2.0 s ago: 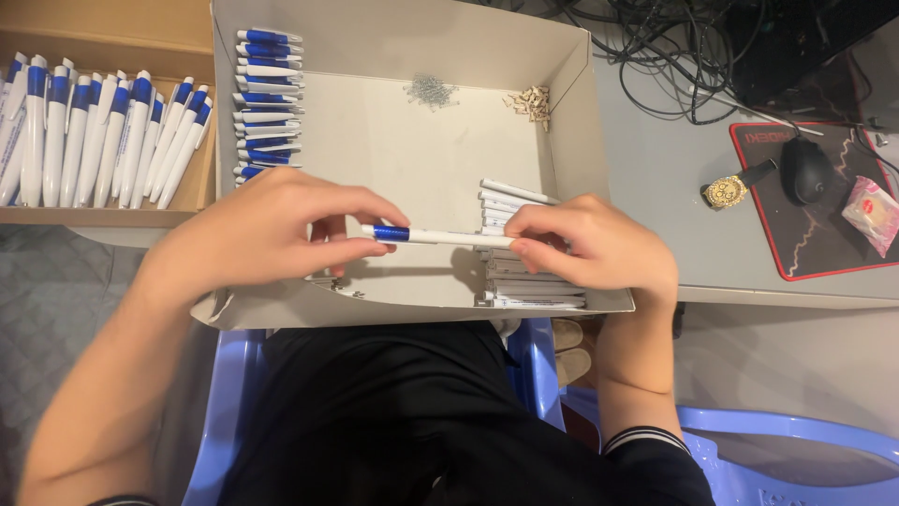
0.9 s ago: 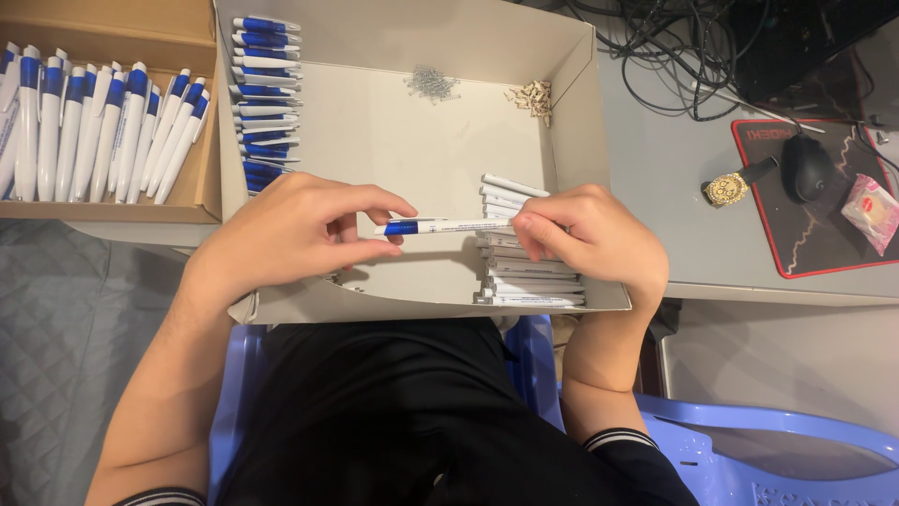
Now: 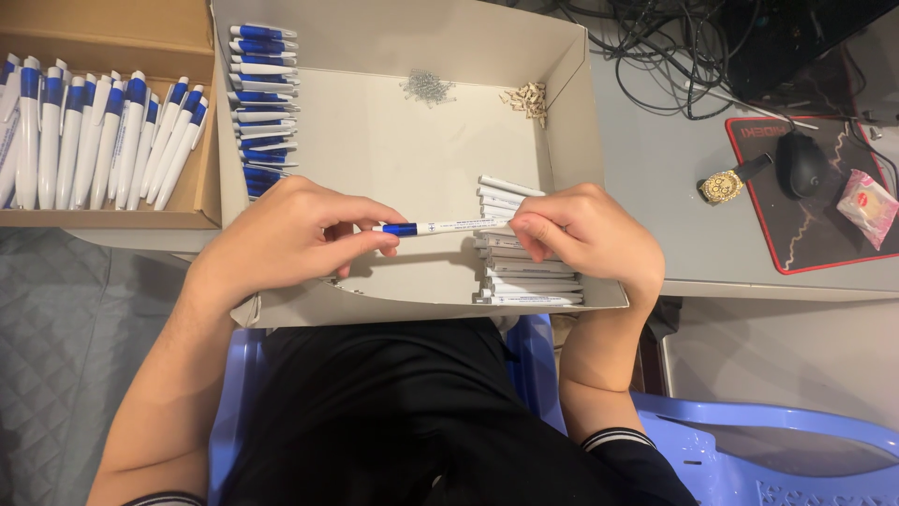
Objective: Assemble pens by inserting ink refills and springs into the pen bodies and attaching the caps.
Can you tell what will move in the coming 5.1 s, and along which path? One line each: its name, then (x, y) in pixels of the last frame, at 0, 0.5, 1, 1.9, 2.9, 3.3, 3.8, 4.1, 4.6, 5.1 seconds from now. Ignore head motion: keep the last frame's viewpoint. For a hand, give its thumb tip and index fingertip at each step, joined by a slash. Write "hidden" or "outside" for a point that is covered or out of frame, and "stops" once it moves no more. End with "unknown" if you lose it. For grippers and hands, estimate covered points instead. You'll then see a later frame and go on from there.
left hand: (391, 243)/(405, 232) (388, 240)/(401, 235) (388, 241)/(396, 250) (392, 242)/(408, 206) (391, 236)/(400, 234) (390, 230)/(392, 248) (387, 232)/(379, 267) (388, 227)/(381, 265) (391, 238)/(403, 222) (393, 239)/(401, 227)
right hand: (526, 215)/(540, 252) (523, 214)/(533, 252) (509, 228)/(517, 245) (517, 220)/(510, 243) (510, 227)/(512, 241) (507, 235)/(510, 233) (506, 240)/(511, 233) (510, 230)/(511, 239) (519, 221)/(516, 245) (513, 225)/(516, 246)

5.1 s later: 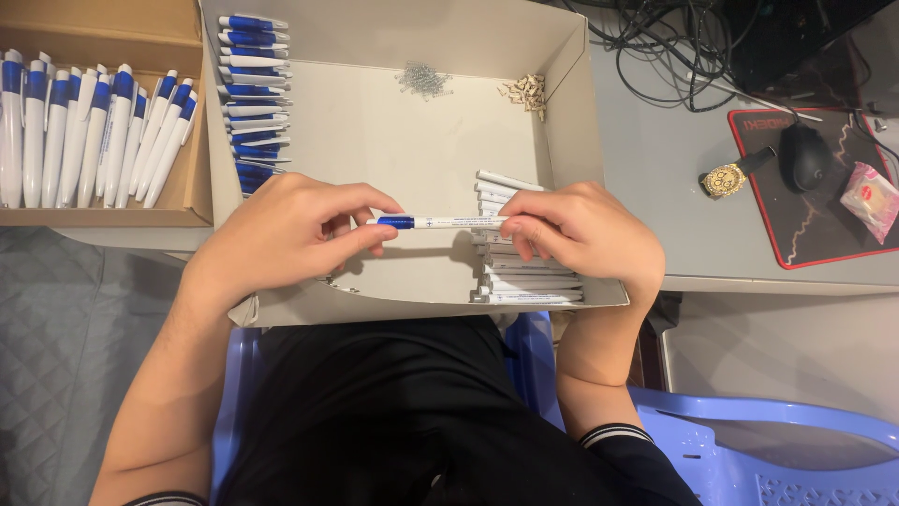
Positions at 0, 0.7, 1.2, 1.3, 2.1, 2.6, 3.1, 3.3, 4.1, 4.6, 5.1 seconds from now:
left hand: (391, 234)/(399, 223) (384, 223)/(378, 258) (388, 224)/(393, 234) (393, 237)/(403, 215) (388, 232)/(396, 218) (387, 223)/(391, 239) (385, 219)/(379, 255) (384, 216)/(371, 263) (389, 234)/(392, 210) (385, 223)/(391, 228) (382, 217)/(386, 238)
right hand: (512, 220)/(515, 242) (508, 226)/(508, 225) (508, 224)/(508, 224) (510, 219)/(510, 230) (515, 216)/(512, 237) (508, 224)/(507, 228) (506, 230)/(509, 224) (505, 232)/(510, 225) (518, 214)/(511, 237) (509, 221)/(510, 230) (507, 226)/(509, 226)

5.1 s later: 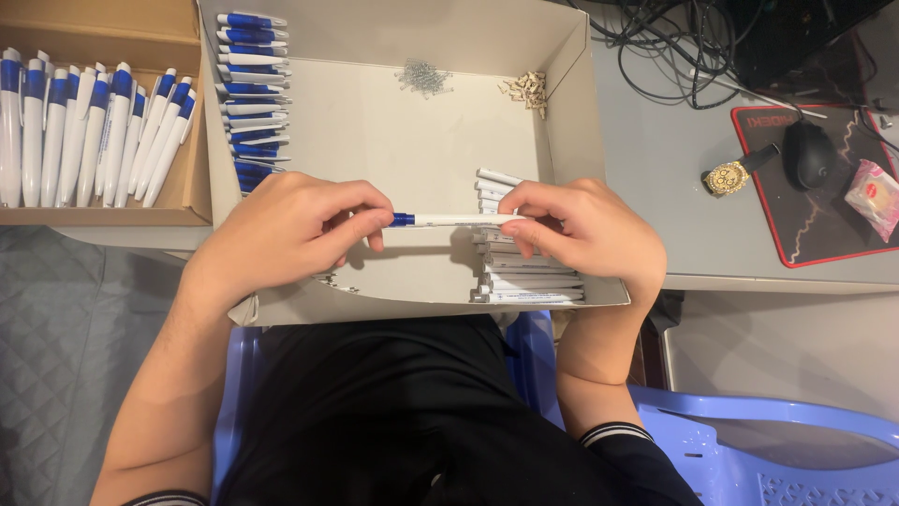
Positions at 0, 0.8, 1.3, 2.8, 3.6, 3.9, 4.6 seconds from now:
white pen barrel: (469, 219) (469, 216) (470, 218) (473, 213) (476, 198) (477, 197) (474, 213)
blue pen cap with clip: (399, 219) (398, 216) (393, 216) (394, 208) (371, 168) (353, 151) (506, 54)
thin white ink refill: hidden hidden hidden hidden (412, 179) (413, 177) (407, 199)
left hand: (382, 216)/(386, 236) (387, 222)/(397, 227) (388, 231)/(395, 210) (382, 212)/(389, 221) (358, 177)/(389, 165) (342, 166)/(363, 150) (492, 54)/(503, 56)
right hand: (508, 224)/(510, 224) (509, 218)/(508, 229) (517, 214)/(511, 236) (510, 220)/(509, 219) (519, 210)/(517, 228) (521, 210)/(519, 229) (521, 218)/(519, 238)

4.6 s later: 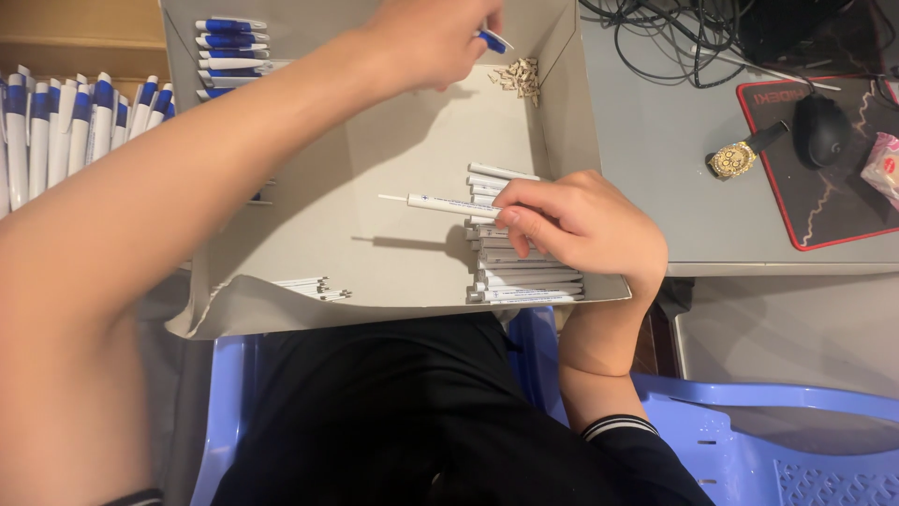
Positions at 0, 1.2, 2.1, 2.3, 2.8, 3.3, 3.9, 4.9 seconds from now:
blue pen cap with clip: (490, 41) (305, 67) hidden hidden hidden hidden hidden hidden
thin white ink refill: (392, 197) (393, 197) (394, 196) (395, 194) (393, 200) hidden hidden (394, 225)
left hand: (476, 42)/(488, 43) (277, 70)/(282, 79) (180, 141)/(208, 161) (187, 141)/(213, 166) (276, 161)/(279, 143) (431, 205)/(425, 215) (422, 203)/(400, 210) (399, 243)/(359, 248)
right hand: (509, 211)/(508, 231) (507, 210)/(502, 227) (509, 209)/(506, 228) (508, 209)/(506, 228) (506, 212)/(504, 227) (493, 200)/(492, 211) (409, 220)/(370, 155) (413, 230)/(420, 240)

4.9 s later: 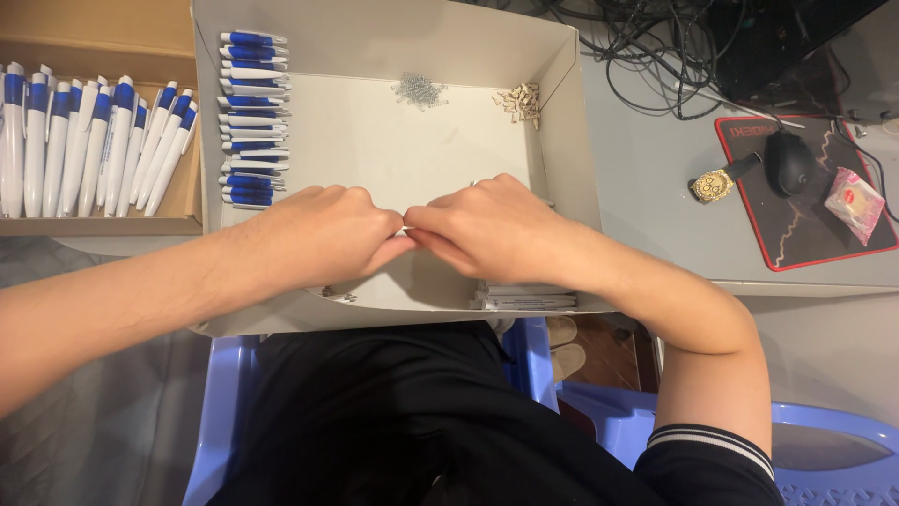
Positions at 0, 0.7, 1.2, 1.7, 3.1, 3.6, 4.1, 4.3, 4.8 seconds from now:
white pen barrel: hidden hidden hidden (433, 103) (478, 166) (492, 185) stops
thin white ink refill: (403, 231) (391, 221) (311, 262) (290, 278) (302, 283) hidden hidden hidden hidden
left hand: (408, 248)/(368, 251) (363, 232)/(350, 241) (299, 246)/(289, 251) (218, 248)/(240, 267) (186, 247)/(241, 259) (253, 182)/(255, 190) (138, 117)/(128, 111) (183, 147)/(155, 166) (156, 158)/(156, 186)
right hand: (425, 234)/(430, 244) (419, 219)/(425, 232) (429, 229)/(433, 238) (442, 109)/(425, 111) (477, 172)/(473, 177) (489, 215)/(480, 217) (486, 236)/(483, 235) (485, 234)/(479, 232) (503, 244)/(492, 229)

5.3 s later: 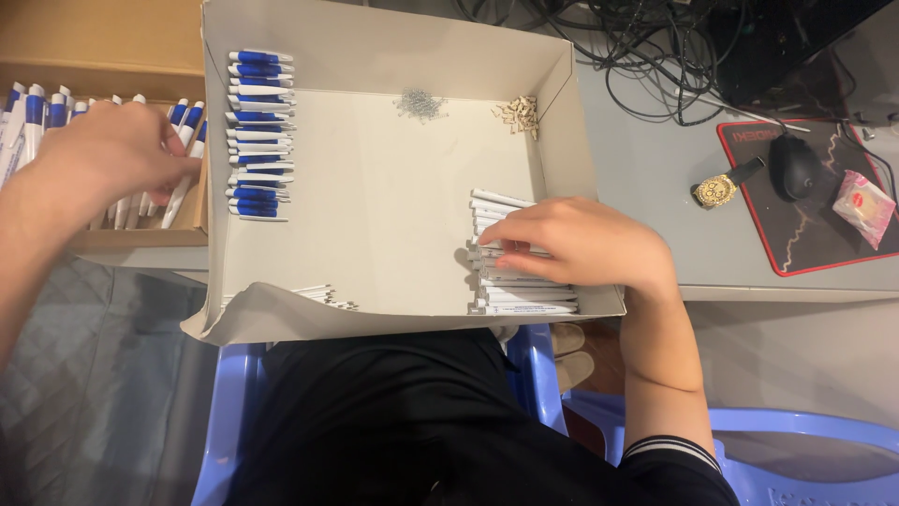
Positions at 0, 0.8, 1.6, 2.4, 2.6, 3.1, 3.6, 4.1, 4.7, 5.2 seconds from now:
white and blue pen: (187, 171) (199, 136) (203, 77) (444, 207) (436, 221) (435, 208) (438, 210) (437, 215) stops
left hand: (186, 164)/(173, 183) (204, 126)/(214, 167) (212, 81)/(216, 84) (383, 221)/(394, 207) (362, 231)/(371, 221) (368, 219)/(386, 206) (372, 231)/(390, 199) (367, 227)/(388, 210) (365, 234)/(387, 222) (367, 233)/(389, 226)
right hand: (501, 259)/(488, 249) (498, 259)/(485, 249) (501, 234)/(493, 223) (502, 216)/(503, 220) (492, 221)/(491, 228) (495, 213)/(481, 216) (494, 198)/(501, 235) (496, 201)/(501, 235) (495, 205)/(504, 235) (493, 207)/(504, 235)

